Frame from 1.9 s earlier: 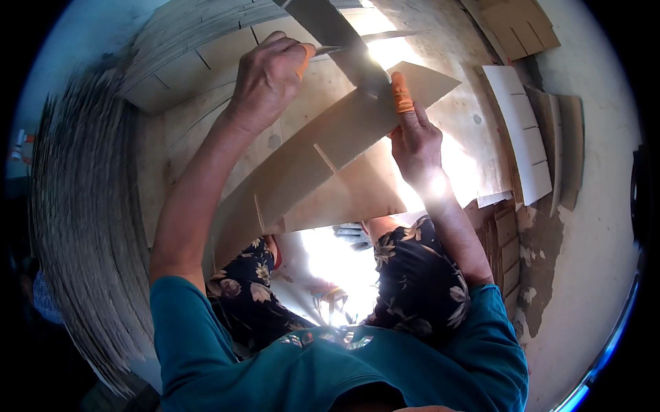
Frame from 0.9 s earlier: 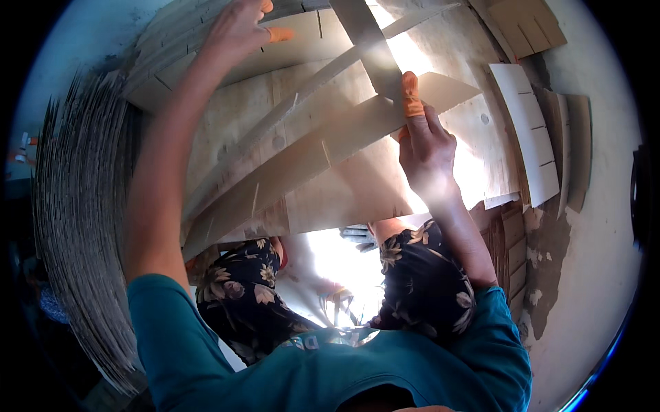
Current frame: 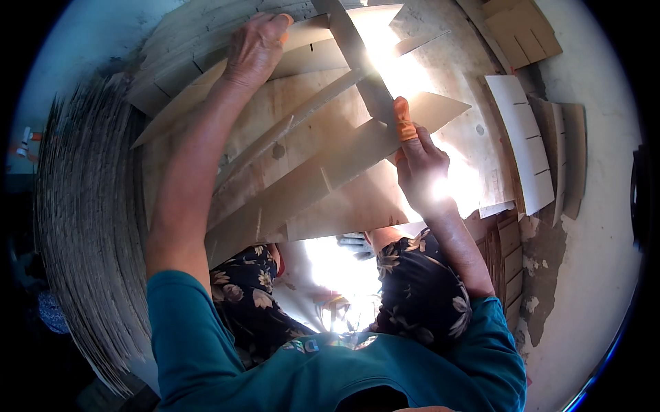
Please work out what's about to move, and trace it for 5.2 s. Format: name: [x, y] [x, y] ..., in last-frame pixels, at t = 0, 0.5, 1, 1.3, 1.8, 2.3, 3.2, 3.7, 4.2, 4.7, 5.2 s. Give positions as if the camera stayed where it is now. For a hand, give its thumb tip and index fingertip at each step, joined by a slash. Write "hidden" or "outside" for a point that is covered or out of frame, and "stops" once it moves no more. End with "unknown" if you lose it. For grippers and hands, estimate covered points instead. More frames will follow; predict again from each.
long slotted cardboard strip: [324, 173] [333, 217] [375, 261] [359, 279] [359, 279] [359, 279] [315, 227] [314, 219] [303, 221] stops
long slotted cardboard strip: [292, 118] [300, 133] [305, 149] [272, 155] [272, 155] [272, 155] [272, 155] [272, 155] [287, 145] [292, 143] [298, 135]
long slotted cardboard strip: [284, 41] [291, 51] [277, 113] [240, 125] stops
short slotted cardboard strip: [363, 70] [399, 105] [456, 194] [329, 246] stops
short slotted cardboard strip: [524, 141] [524, 141] [524, 141] [524, 141] [520, 124] [538, 134] [346, 167] [369, 155] [358, 166] [359, 168] [339, 160]
left hand: [282, 34]/[286, 22] [293, 47]/[297, 37] [307, 111]/[314, 81] outside/[513, 374] unknown
right hand: [409, 147]/[399, 103] [421, 176]/[415, 124] [436, 203]/[434, 163] [503, 180]/[529, 158] [528, 179]/[530, 175] [553, 173]/[570, 134] [437, 221]/[422, 169] [434, 209]/[429, 167] [424, 216]/[416, 162] [429, 215]/[418, 158] [398, 205]/[365, 160]

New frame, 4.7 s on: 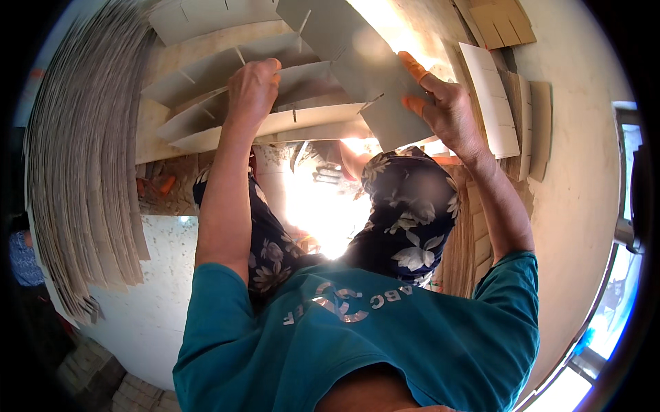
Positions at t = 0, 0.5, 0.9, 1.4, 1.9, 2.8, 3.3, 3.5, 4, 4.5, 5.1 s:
long slotted cardboard strip: [301, 118] [301, 118] [325, 115] [331, 114] [328, 115] [290, 120] [289, 123] [289, 123] [291, 120] stops
long slotted cardboard strip: [286, 81] [289, 79] [268, 82] stops
short slotted cardboard strip: [359, 67] [341, 65] [341, 77] [346, 71] stops
short slotted cardboard strip: [492, 99] [492, 99] [492, 99] [493, 100] [502, 88] [293, 68] [288, 72] [293, 69] stops
left hand: [276, 75]/[277, 66] [279, 74]/[280, 60] [315, 118]/[310, 96] [299, 114]/[294, 94] [274, 129]/[270, 102] [273, 116]/[273, 106] [276, 119]/[277, 107] [275, 120]/[277, 108] [279, 117]/[281, 107] stops
right hand: [413, 104]/[405, 59] [386, 103]/[364, 62] [374, 119]/[366, 84] [480, 137]/[496, 128] [506, 96]/[516, 74] [360, 89]/[342, 64] [348, 102]/[334, 48] [343, 107]/[337, 45] [341, 104]/[323, 53] [340, 103]/[326, 53] [344, 102]/[333, 43]

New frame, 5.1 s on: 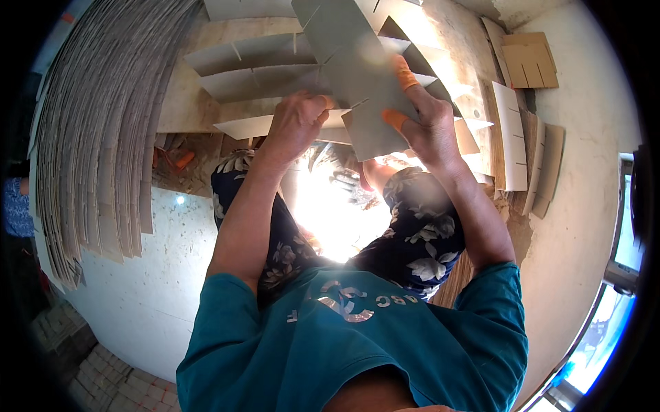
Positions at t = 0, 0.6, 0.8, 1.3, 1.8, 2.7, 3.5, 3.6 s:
long slotted cardboard strip: [335, 118] [336, 119] [337, 119] [343, 116] [338, 119] [333, 118] [289, 120] [287, 120]
short slotted cardboard strip: [358, 70] [354, 73] [353, 80] [335, 82] [326, 87] [326, 87] hidden hidden
short slotted cardboard strip: [511, 135] [511, 135] [511, 135] [511, 135] [511, 135] [514, 129] [299, 67] [296, 68]
left hand: [324, 115]/[329, 104] [324, 116]/[330, 105] [324, 115]/[330, 104] [329, 109]/[335, 102] [314, 113]/[314, 95] [297, 110]/[297, 90] [265, 118]/[264, 108] [265, 118]/[264, 108]
right hand: [393, 113]/[397, 58] [392, 116]/[392, 64] [387, 113]/[381, 60] [365, 130]/[349, 87] [493, 126]/[511, 120] [509, 164]/[513, 162] [364, 82]/[347, 49] [359, 81]/[342, 49]

